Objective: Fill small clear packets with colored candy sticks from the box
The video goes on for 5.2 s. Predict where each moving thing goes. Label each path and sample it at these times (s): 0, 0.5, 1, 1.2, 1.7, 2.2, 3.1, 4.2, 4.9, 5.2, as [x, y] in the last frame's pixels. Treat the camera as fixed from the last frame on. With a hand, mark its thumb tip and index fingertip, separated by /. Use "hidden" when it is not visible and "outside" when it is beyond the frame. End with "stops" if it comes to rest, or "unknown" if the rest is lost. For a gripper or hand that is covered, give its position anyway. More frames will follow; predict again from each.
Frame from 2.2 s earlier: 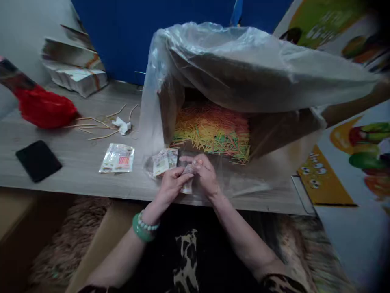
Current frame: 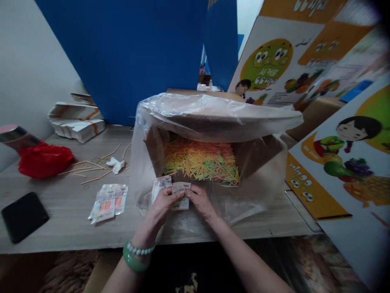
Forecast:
small clear printed packet: [180, 195] [178, 194] [179, 205] [175, 207] [178, 207] [179, 208] [178, 208] [175, 208] [171, 208] [168, 210]
bunch of colored candy sticks: hidden hidden hidden [226, 153] [196, 185] [194, 191] [183, 193] [177, 202] hidden hidden
left hand: [186, 192]/[187, 191] [184, 190]/[182, 191] [183, 199]/[182, 200] [179, 200]/[178, 200] [182, 202]/[182, 197] [183, 205]/[181, 206] [183, 204]/[183, 210] [176, 198]/[179, 204] [176, 201]/[180, 205] [170, 200]/[175, 204]

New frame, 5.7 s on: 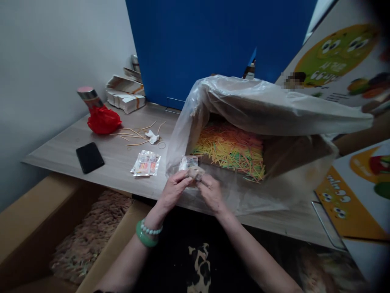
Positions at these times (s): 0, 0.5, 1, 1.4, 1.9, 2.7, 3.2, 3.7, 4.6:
small clear printed packet: [194, 174] [147, 160] [149, 163] stops
small clear printed packet: [189, 163] [189, 166] [198, 161] [195, 164] [195, 165] [211, 175] [200, 174] [206, 175] [194, 178]
left hand: [194, 178]/[197, 178] [155, 159]/[156, 162] [187, 163]/[187, 160] [201, 166]/[196, 161] [199, 168]/[197, 162] [209, 176]/[212, 179] [202, 176]/[202, 175] [210, 178]/[204, 183] [196, 176]/[196, 175]
right hand: [194, 182]/[191, 185] [192, 168]/[198, 164] [205, 163]/[201, 167] [225, 151]/[222, 148] [220, 148]/[217, 147] [219, 170]/[218, 171] [218, 177]/[215, 174] [221, 171]/[220, 170] [203, 167]/[204, 173]

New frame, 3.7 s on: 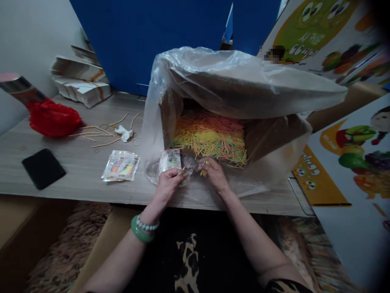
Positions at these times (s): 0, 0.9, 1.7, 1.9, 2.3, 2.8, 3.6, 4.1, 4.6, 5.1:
small clear printed packet: [185, 172] [171, 176] [187, 180] [180, 182] [181, 183] [185, 182] [182, 182] [181, 182] stops
bunch of colored candy sticks: [204, 168] hidden hidden hidden [205, 165] [194, 160] [194, 166] [192, 162] [191, 166] [192, 166]
left hand: [189, 174]/[184, 180] [175, 173]/[175, 172] [189, 174]/[187, 179] [187, 175]/[183, 181] [184, 177]/[180, 183] [189, 180]/[177, 183] [188, 179]/[177, 185] [187, 179]/[176, 184] [187, 179]/[180, 184] [187, 181]/[179, 185]
right hand: [202, 164]/[200, 163] [184, 161]/[186, 167] [197, 174]/[195, 175] [195, 176]/[193, 179] [205, 158]/[205, 161] [196, 151]/[194, 156] [196, 158]/[195, 161] [196, 153]/[196, 157] stops

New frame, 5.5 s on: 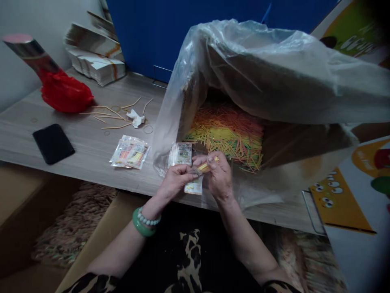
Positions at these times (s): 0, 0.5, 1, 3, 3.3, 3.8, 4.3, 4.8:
small clear printed packet: [194, 181] [190, 171] [184, 174] [132, 153] stops
small clear printed packet: [181, 153] [181, 153] [181, 153] [193, 170] [189, 171] [212, 172] [204, 169] [195, 174]
bunch of colored candy sticks: [205, 165] [196, 165] hidden hidden hidden hidden hidden hidden
bunch of colored candy sticks: hidden hidden hidden hidden [252, 148] [232, 156] [213, 164] [218, 165]
left hand: [199, 176]/[191, 179] [192, 165]/[195, 164] [185, 172]/[186, 174] [205, 170]/[200, 167] [198, 171]/[195, 167] [215, 173]/[216, 177] [209, 173]/[209, 176] [204, 175]/[202, 173]
right hand: [210, 158]/[209, 160] [196, 172]/[195, 156] [187, 177]/[187, 180] [258, 143]/[254, 144] [247, 146]/[244, 144] unknown

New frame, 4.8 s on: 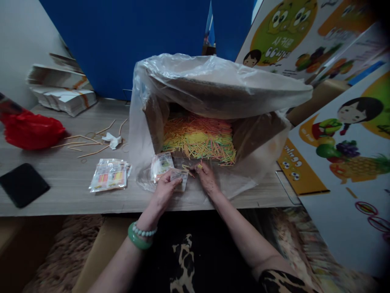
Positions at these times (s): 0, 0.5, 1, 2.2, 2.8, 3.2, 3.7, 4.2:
small clear printed packet: [179, 180] [192, 182] [179, 195] [197, 187] [182, 183] stops
bunch of colored candy sticks: [196, 167] [193, 170] hidden hidden [201, 172] [192, 173] [200, 169] [185, 171]
left hand: [183, 179]/[182, 177] [191, 184]/[196, 185] [181, 194]/[183, 192] [194, 188]/[198, 189] [185, 180]/[184, 180] [186, 180]/[182, 186] [182, 182]/[179, 189] [185, 184]/[181, 188]

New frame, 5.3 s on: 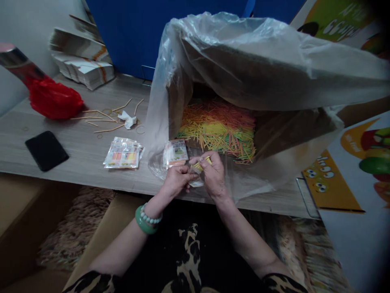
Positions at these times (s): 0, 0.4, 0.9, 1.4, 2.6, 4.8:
small clear printed packet: [196, 175] [190, 173] [186, 177] [127, 153] [129, 157] [129, 157]
small clear printed packet: [176, 152] [176, 152] [176, 152] [176, 152] [185, 157] [200, 180]
left hand: [200, 175]/[194, 178] [194, 167]/[196, 171] [190, 174]/[193, 172] [131, 143]/[133, 140] [191, 154]/[187, 147] [199, 177]/[200, 179]
right hand: [200, 158]/[202, 160] [193, 170]/[191, 164] [191, 178]/[190, 182] [204, 163]/[200, 162] [193, 158]/[191, 161] unknown

